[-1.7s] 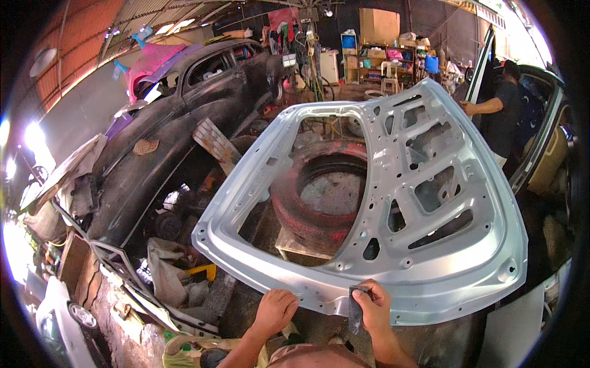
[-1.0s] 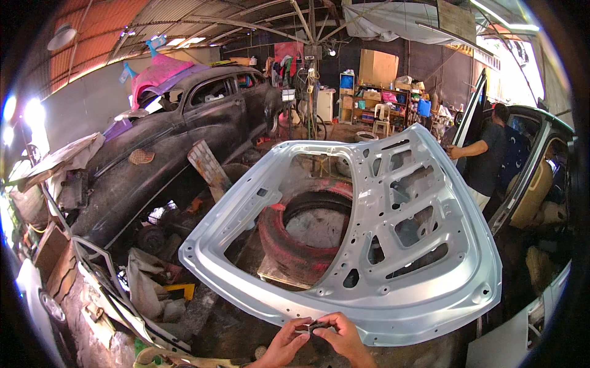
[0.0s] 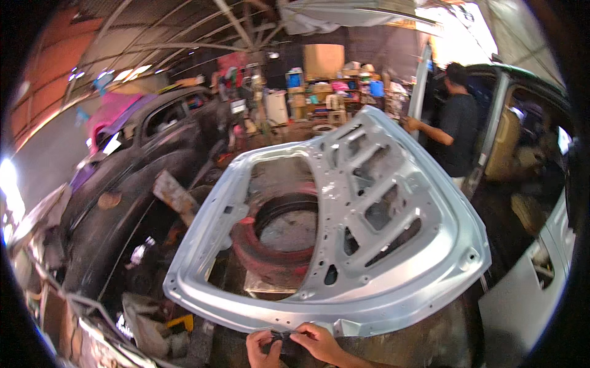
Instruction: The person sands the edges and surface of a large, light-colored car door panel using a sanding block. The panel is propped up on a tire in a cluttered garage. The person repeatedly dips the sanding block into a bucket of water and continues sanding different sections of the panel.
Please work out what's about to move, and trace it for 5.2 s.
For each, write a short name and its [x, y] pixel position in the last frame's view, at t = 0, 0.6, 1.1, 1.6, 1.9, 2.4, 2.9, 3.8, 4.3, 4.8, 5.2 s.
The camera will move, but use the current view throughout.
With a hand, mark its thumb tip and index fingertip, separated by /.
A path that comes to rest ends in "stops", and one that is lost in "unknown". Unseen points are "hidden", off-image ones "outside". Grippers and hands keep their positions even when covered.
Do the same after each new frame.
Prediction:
dark folded sandpaper sheet: [284, 339] [277, 332] [273, 340] [279, 348] [280, 353] [280, 349] outside hidden hidden [239, 367] [261, 359]
left hand: [278, 341]/[268, 334] [278, 346]/[273, 341] [277, 348]/[269, 345] [272, 351]/[271, 345] [264, 349]/[269, 346] [255, 355]/[253, 346] outside outside outside outside/[233, 364] [266, 366]/[257, 355]
right hand: [291, 337]/[292, 336] [279, 341]/[275, 337] [278, 345]/[277, 343] [276, 345]/[276, 336] [283, 340]/[284, 343] [291, 336]/[290, 339] [264, 366]/[261, 360] outside outside [242, 367]/[244, 365] [267, 360]/[270, 361]

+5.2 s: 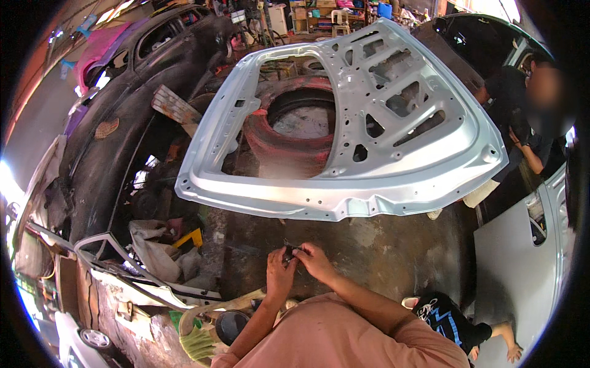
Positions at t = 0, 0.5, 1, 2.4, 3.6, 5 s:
dark folded sandpaper sheet: [289, 253] [293, 255] [308, 250] [318, 249] [310, 245] [343, 223]
left hand: [294, 260]/[284, 248] [295, 259]/[288, 254] [287, 284]/[282, 264] [312, 267]/[312, 260] [296, 248]/[297, 247] [309, 227]/[306, 212]
right hand: [295, 253]/[297, 255] [292, 255]/[290, 251] [305, 246]/[308, 244] [315, 253]/[316, 248] [306, 253]/[306, 242] [336, 210]/[333, 206]

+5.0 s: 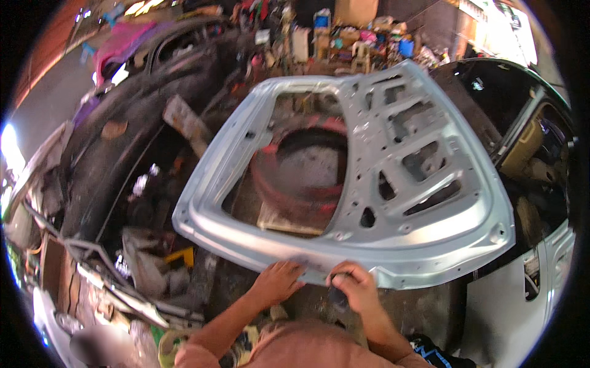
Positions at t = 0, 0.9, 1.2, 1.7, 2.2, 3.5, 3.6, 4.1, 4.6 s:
dark folded sandpaper sheet: [338, 293] [325, 278] [315, 275] [311, 279] [290, 279] [276, 272] [269, 265] [265, 268] hidden
left hand: [302, 285]/[301, 269] [281, 288]/[280, 265] [291, 288]/[291, 268] [230, 274]/[227, 254] [261, 283]/[257, 266] [254, 279]/[257, 278] [235, 267]/[241, 270] [206, 241]/[219, 246] [205, 242]/[218, 247]
right hand: [333, 280]/[331, 275] [332, 259]/[333, 263] [320, 258]/[322, 262] [314, 264]/[315, 262] [285, 272]/[286, 270] [267, 274]/[269, 270] [266, 267]/[268, 265] [268, 269]/[269, 266] [243, 260]/[243, 257]

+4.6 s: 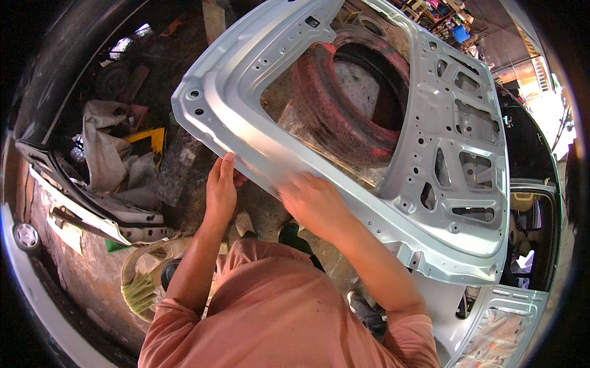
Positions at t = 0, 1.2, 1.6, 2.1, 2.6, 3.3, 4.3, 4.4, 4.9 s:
left hand: [228, 152]/[240, 161] [233, 153]/[246, 160] [237, 155]/[247, 160] [234, 153]/[246, 160] [233, 152]/[247, 157] [231, 152]/[245, 160] [233, 152]/[247, 162] [231, 153]/[245, 163] [208, 137]/[222, 145]
right hand: [288, 198]/[290, 195] [279, 192]/[273, 184] [307, 215]/[304, 208] [305, 211]/[301, 204] [305, 208]/[301, 203] [300, 201]/[306, 195] [275, 183]/[280, 178] [272, 181]/[278, 176] [241, 155]/[243, 150]

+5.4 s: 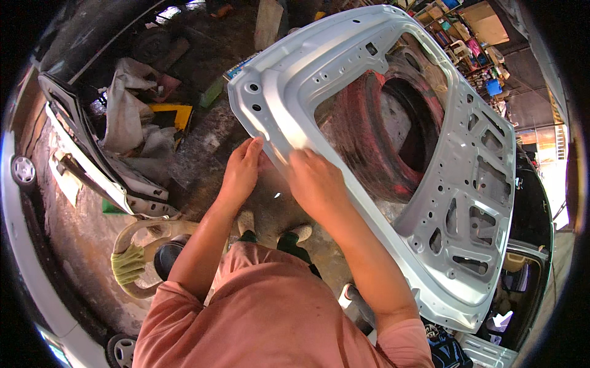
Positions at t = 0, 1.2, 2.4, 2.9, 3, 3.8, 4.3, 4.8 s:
dark folded sandpaper sheet: hidden [383, 268] [393, 285] [392, 292] [393, 294] [381, 314] [378, 338] outside
left hand: [258, 138]/[269, 146] [308, 217]/[303, 180] [315, 247]/[324, 228] [343, 277]/[353, 256] [346, 276]/[356, 256] [321, 259]/[344, 239] [337, 259]/[346, 232] [370, 274]/[375, 262]
right hand: [294, 170]/[297, 165] [390, 249]/[391, 251] [401, 266]/[402, 267] [402, 275]/[402, 275] [403, 277]/[403, 277] [394, 299]/[391, 299] [385, 330]/[382, 327] outside

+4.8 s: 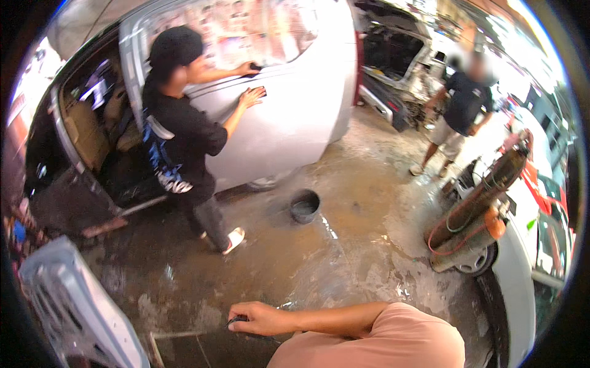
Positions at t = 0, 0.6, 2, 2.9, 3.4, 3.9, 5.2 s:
dark folded sandpaper sheet: [245, 327] [277, 296] [247, 332] [236, 331] [236, 345] [240, 341] outside
left hand: outside [183, 367]/[176, 365] [258, 349]/[227, 340] [247, 337]/[225, 335] [243, 349]/[234, 350] [239, 353]/[234, 350] outside
right hand: [232, 327]/[233, 320] [261, 295]/[262, 290] [227, 324]/[220, 325] [242, 322]/[239, 322] [237, 344]/[235, 340] [235, 346]/[233, 342] outside

